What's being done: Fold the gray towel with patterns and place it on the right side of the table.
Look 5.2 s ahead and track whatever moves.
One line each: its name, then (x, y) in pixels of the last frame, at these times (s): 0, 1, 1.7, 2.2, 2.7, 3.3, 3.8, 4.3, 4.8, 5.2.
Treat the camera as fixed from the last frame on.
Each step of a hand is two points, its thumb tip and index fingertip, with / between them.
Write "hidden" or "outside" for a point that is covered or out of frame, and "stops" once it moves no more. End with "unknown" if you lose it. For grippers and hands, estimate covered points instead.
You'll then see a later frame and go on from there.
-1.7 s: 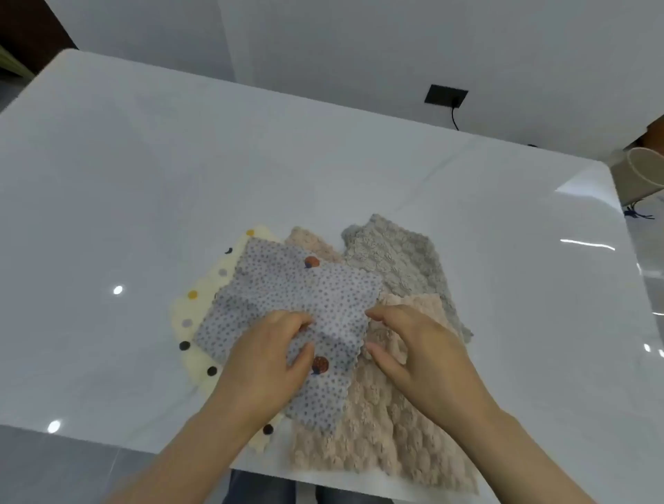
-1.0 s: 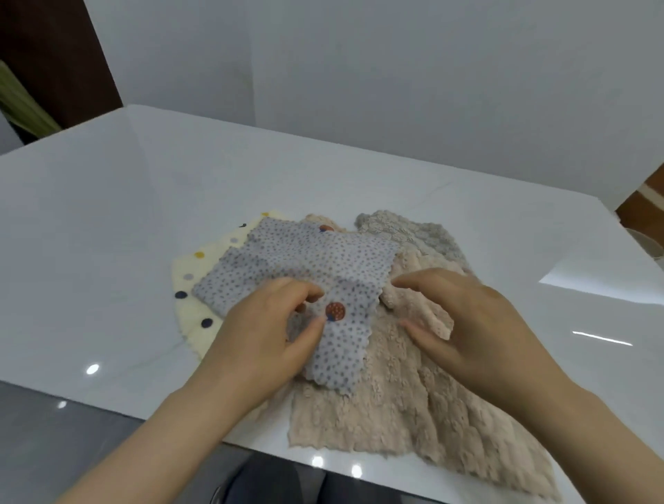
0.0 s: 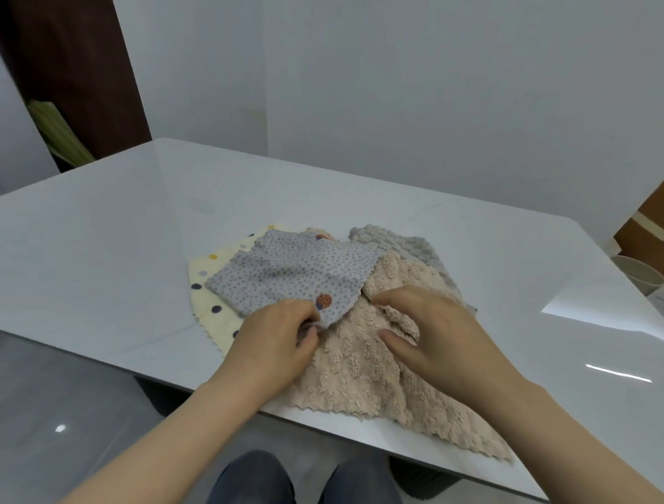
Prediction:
gray dotted towel with strawberry print: (299, 274) (332, 239) (403, 299) (391, 310) (369, 304) (375, 317) (380, 316) (380, 317) (381, 316) (365, 298)
left hand: (315, 324)/(319, 323) (286, 170)/(307, 165) (322, 139)/(330, 161) (333, 182)/(332, 208) (363, 199)/(367, 192) (371, 226)/(365, 223) (381, 224)/(388, 224) (384, 226)/(394, 225) (387, 222)/(401, 222) (346, 176)/(359, 178)
right hand: (378, 328)/(366, 297) (407, 155)/(406, 169) (478, 188)/(486, 186) (485, 224)/(497, 227) (467, 230)/(433, 214) (413, 237)/(418, 243) (400, 225)/(406, 239) (397, 223)/(404, 239) (403, 223)/(408, 238) (452, 215)/(452, 223)

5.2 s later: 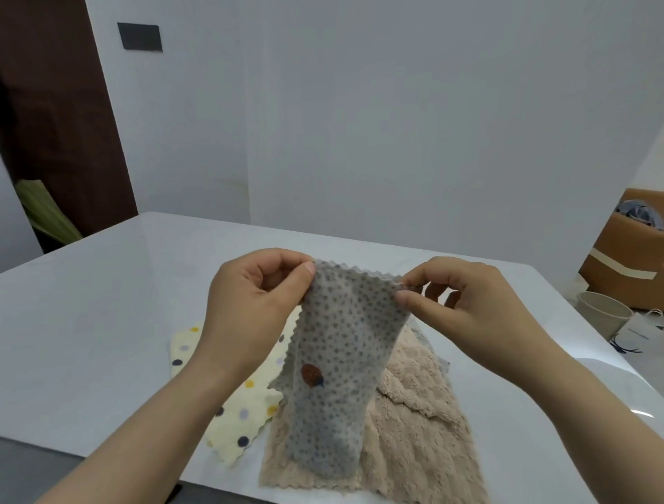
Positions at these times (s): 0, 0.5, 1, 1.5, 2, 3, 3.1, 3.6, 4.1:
gray dotted towel with strawberry print: (339, 364) (330, 331) (339, 320) (315, 345) (343, 360) (366, 359) (372, 356) (378, 353) (377, 373)
left hand: (307, 265)/(318, 267) (297, 232)/(310, 239) (290, 225)/(303, 229) (327, 243)/(334, 245) (329, 314)/(318, 300) (327, 365)/(327, 383) (321, 375)/(323, 390) (302, 394)/(283, 430) (277, 379)/(257, 416)
right hand: (396, 292)/(397, 299) (399, 272)/(401, 280) (410, 257)/(407, 251) (359, 278)/(351, 253) (362, 280)/(363, 291) (397, 256)/(391, 265) (403, 253)/(398, 262) (426, 255)/(418, 265) (438, 268)/(430, 278)

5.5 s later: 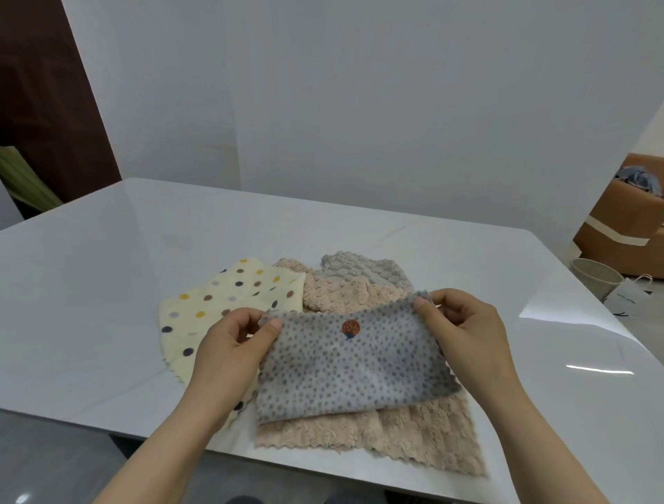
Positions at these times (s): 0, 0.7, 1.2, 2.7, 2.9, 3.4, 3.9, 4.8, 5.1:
gray dotted towel with strawberry print: (353, 361) (315, 384) (311, 393) (266, 375) (263, 367) (263, 362) (314, 347) (501, 314) (527, 306)
left hand: (277, 317)/(281, 328) (293, 338)/(310, 338) (288, 350)/(308, 349) (208, 319)/(220, 322) (201, 317)/(215, 315) (231, 326)/(224, 313) (301, 341)/(289, 307) (498, 319)/(474, 291) (527, 315)/(502, 287)
right hand: (416, 299)/(414, 313) (326, 342)/(312, 318) (310, 347)/(303, 328) (303, 339)/(324, 338) (293, 334)/(301, 316) (295, 332)/(287, 338) (345, 319)/(343, 341) (524, 305)/(524, 300) (549, 302)/(551, 300)

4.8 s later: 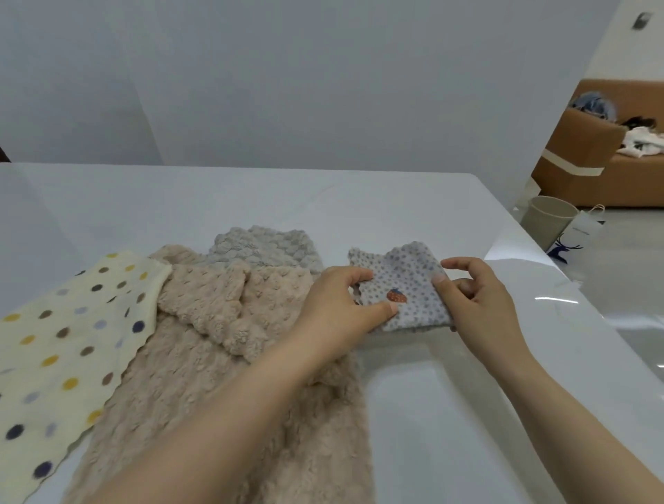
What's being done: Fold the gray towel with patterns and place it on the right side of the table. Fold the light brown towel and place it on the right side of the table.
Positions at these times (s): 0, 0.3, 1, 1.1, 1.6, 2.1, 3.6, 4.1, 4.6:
gray dotted towel with strawberry print: (403, 289) (443, 271) (474, 266) (473, 266) (469, 271) stops
light brown textured towel: (218, 353) (218, 353) (218, 353) (218, 353) (218, 353) (218, 353) (160, 386) (100, 340) (39, 410)
left hand: (397, 297)/(376, 262) (443, 282)/(419, 249) (468, 282)/(447, 250) (470, 282)/(447, 250) (441, 283)/(434, 260) (296, 357)/(294, 330) (137, 419)/(135, 429) outside/(38, 310) (43, 317)/(53, 300)
right hand: (435, 271)/(437, 264) (473, 260)/(476, 257) (506, 257)/(507, 257) (508, 257)/(506, 254) (489, 274)/(483, 262) (344, 330)/(335, 313) (296, 359)/(281, 367) (245, 222)/(229, 241) (201, 314)/(135, 272)

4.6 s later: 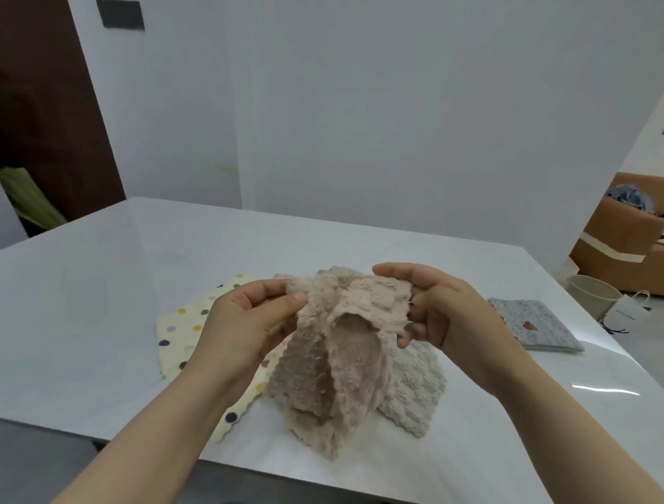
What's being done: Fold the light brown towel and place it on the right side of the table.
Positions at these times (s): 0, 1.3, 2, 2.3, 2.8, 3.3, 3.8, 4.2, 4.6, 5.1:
light brown textured towel: (342, 338) (348, 372) (350, 379) (347, 375) (335, 337) (325, 302) (317, 317) (302, 353) (330, 369) (339, 370)
left hand: (305, 297)/(301, 290) (302, 296)/(313, 298) (305, 304)/(315, 302) (301, 298)/(308, 300) (265, 253)/(274, 259) (215, 187)/(231, 192) (189, 197)/(205, 204) (237, 230)/(247, 237) (293, 257)/(299, 260) (318, 300)/(305, 297)
right hand: (408, 305)/(370, 277) (315, 287)/(321, 306) (317, 293)/(327, 318) (319, 290)/(328, 310) (360, 260)/(356, 249) (319, 196)/(308, 184) (294, 211)/(294, 197) (298, 260)/(348, 268) (332, 291)/(347, 273) (339, 267)/(345, 284)

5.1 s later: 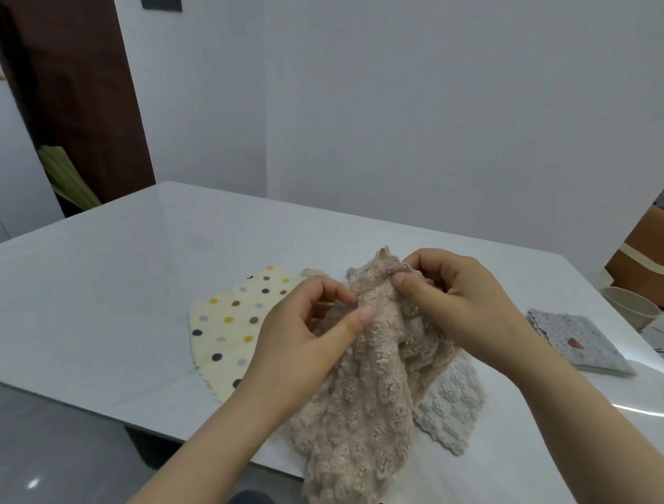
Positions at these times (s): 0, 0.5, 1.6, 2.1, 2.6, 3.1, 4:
light brown textured towel: (371, 374) (383, 380) (385, 313) (367, 369) (369, 379) (368, 380) (365, 374)
left hand: (372, 308)/(356, 303) (373, 380)/(328, 399) (304, 293)/(307, 309) (326, 311)/(312, 323) (298, 366)/(279, 339) (281, 368)/(269, 377) (272, 333)/(266, 349)
right hand: (393, 274)/(397, 292) (397, 267)/(395, 273) (464, 236)/(459, 240) (449, 265)/(449, 270) (444, 305)/(447, 309) (440, 309)/(441, 310) (454, 307)/(454, 309)

